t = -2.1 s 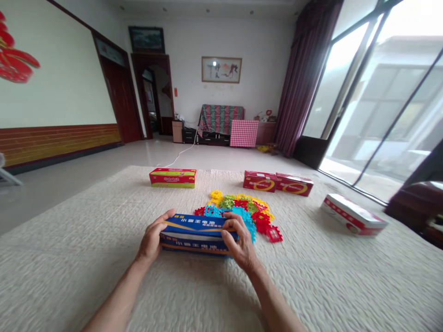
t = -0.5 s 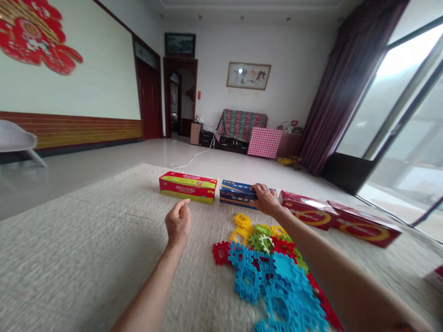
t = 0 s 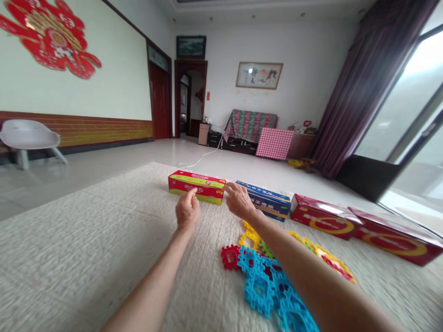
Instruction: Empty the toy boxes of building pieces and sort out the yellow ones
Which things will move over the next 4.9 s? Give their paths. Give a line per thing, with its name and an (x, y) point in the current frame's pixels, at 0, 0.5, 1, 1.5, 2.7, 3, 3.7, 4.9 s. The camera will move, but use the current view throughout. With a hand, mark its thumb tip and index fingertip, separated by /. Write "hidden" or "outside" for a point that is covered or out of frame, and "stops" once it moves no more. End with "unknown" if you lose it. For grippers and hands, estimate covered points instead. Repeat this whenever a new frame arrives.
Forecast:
red and green cardboard box: (197, 186) (193, 186) (144, 255) outside (233, 315) (235, 316) (240, 313) (229, 290)
bunch of purple building pieces: hidden hidden hidden hidden hidden hidden (258, 322) (229, 285)
left hand: (194, 196)/(197, 189) (186, 196)/(188, 200) (128, 259)/(128, 268) outside outside outside (219, 314)/(220, 307) (175, 243)/(186, 238)
right hand: (229, 196)/(221, 189) (218, 194)/(214, 196) (196, 264)/(189, 260) outside (284, 329)/(283, 310) (277, 328)/(269, 291) (302, 241)/(294, 242) (296, 285)/(287, 282)

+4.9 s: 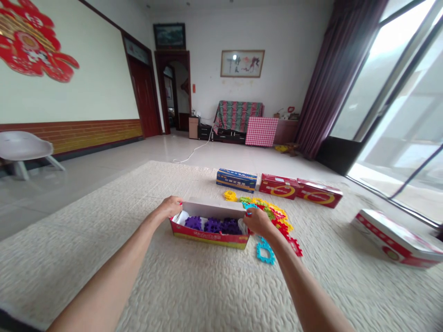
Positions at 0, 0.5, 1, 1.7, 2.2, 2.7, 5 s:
red and green cardboard box: (211, 226) (213, 205) (214, 209) (212, 189) (217, 179) (220, 174) (214, 229)
bunch of purple building pieces: (212, 225) (214, 210) (214, 215) (214, 192) (215, 198) (210, 205) (210, 205)
left hand: (178, 208)/(185, 206) (180, 198)/(181, 189) (183, 203)/(182, 191) (184, 189)/(181, 179) (191, 183)/(189, 175) (194, 175)/(192, 166) (178, 214)/(180, 207)
right hand: (247, 219)/(244, 219) (247, 209)/(247, 199) (247, 216)/(246, 203) (242, 196)/(243, 187) (242, 188)/(245, 182) (244, 181)/(247, 175) (257, 210)/(250, 210)

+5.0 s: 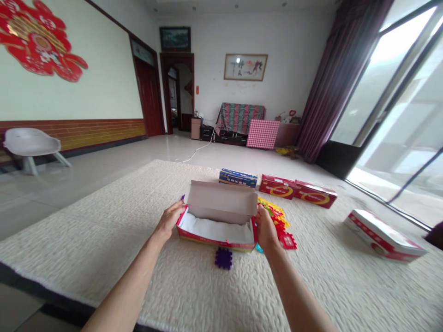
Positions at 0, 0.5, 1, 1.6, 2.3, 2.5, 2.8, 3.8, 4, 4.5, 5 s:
red and green cardboard box: (218, 221) (219, 223) (219, 224) (221, 228) (222, 228) (221, 230) (220, 230) (227, 229) stops
left hand: (186, 208)/(187, 202) (188, 206)/(190, 204) (190, 203)/(189, 203) (193, 207)/(193, 204) (194, 206)/(193, 205) (193, 208)/(193, 204) (190, 207)/(191, 204) (197, 213)/(199, 203) stops
right hand: (257, 206)/(250, 206) (260, 208)/(254, 204) (259, 210)/(251, 206) (257, 223)/(256, 216) (259, 222)/(257, 216) (261, 225)/(257, 221) (259, 225)/(255, 226) (255, 236)/(258, 218) stops

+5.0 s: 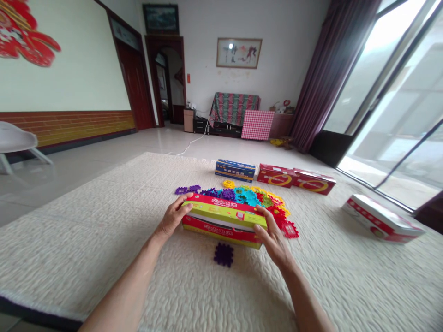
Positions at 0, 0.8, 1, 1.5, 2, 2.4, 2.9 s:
red and green cardboard box: (224, 220) (222, 219) (222, 219) (224, 206) (210, 177) (187, 166) (194, 165)
left hand: (191, 204)/(192, 195) (192, 219)/(192, 194) (193, 218)/(192, 193) (199, 207)/(207, 194) (194, 174)/(199, 174) (180, 163)/(182, 165) (186, 164)/(188, 163)
right hand: (256, 224)/(256, 208) (250, 236)/(251, 212) (252, 238)/(252, 212) (250, 217)/(253, 198) (241, 187)/(247, 170) (244, 200)/(241, 190) (239, 209)/(233, 201)

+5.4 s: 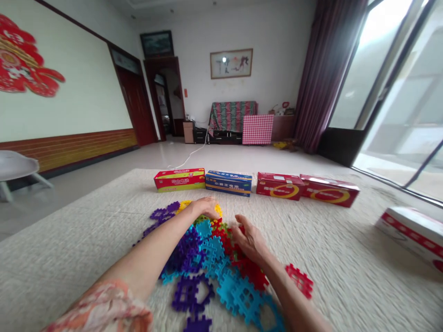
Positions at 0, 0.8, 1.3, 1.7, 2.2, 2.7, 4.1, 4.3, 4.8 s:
bunch of purple building pieces: (181, 254) (181, 254) (181, 254) (145, 258) (120, 264) (87, 282) (72, 283) stops
pile of multicoloured building pieces: (221, 254) (188, 268) (188, 263) (174, 246) (142, 234) (117, 228) (131, 222) (134, 222) (130, 225)
left hand: (217, 219)/(216, 213) (223, 275)/(227, 243) outside/(237, 290) (215, 304)/(215, 259) (179, 264)/(179, 236) (143, 242)/(142, 222) (193, 205)/(193, 198) (186, 204)/(184, 199) (159, 199)/(156, 195)
right hand: (235, 226)/(233, 217) (288, 251)/(289, 239) (256, 268)/(263, 251) (219, 256)/(226, 239) (182, 240)/(187, 228) (176, 218)/(174, 208) (213, 217)/(212, 220) stops

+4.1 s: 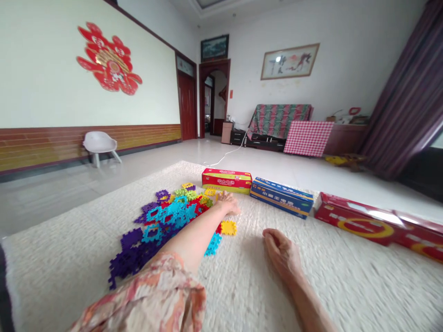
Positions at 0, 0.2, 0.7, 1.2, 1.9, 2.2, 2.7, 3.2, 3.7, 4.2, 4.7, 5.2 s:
bunch of purple building pieces: (135, 254) (135, 254) (135, 254) (135, 254) (135, 254) (135, 254) (135, 254) (135, 254) (135, 254) (131, 255) (143, 243) (156, 236)
pile of multicoloured building pieces: (183, 212) (185, 213) (181, 214) (179, 213) (167, 211) (165, 210) (159, 212) (153, 213) (160, 209) stops
left hand: (238, 210)/(237, 203) (230, 207)/(227, 201) (206, 196)/(203, 190) (206, 196)/(203, 191) (224, 231)/(225, 225) (202, 210)/(198, 207) (209, 249)/(213, 232) (192, 238)/(198, 236) (167, 205)/(171, 199) (114, 290)/(121, 243) (132, 255)/(135, 234) (162, 210)/(159, 192)
right hand: (267, 233)/(262, 235) (267, 234)/(262, 235) (267, 234)/(262, 234) (267, 234)/(262, 234) (266, 235)/(262, 234) (266, 235)/(262, 234) (266, 237)/(261, 235) (274, 282)/(267, 273) (276, 285)/(269, 277) stops

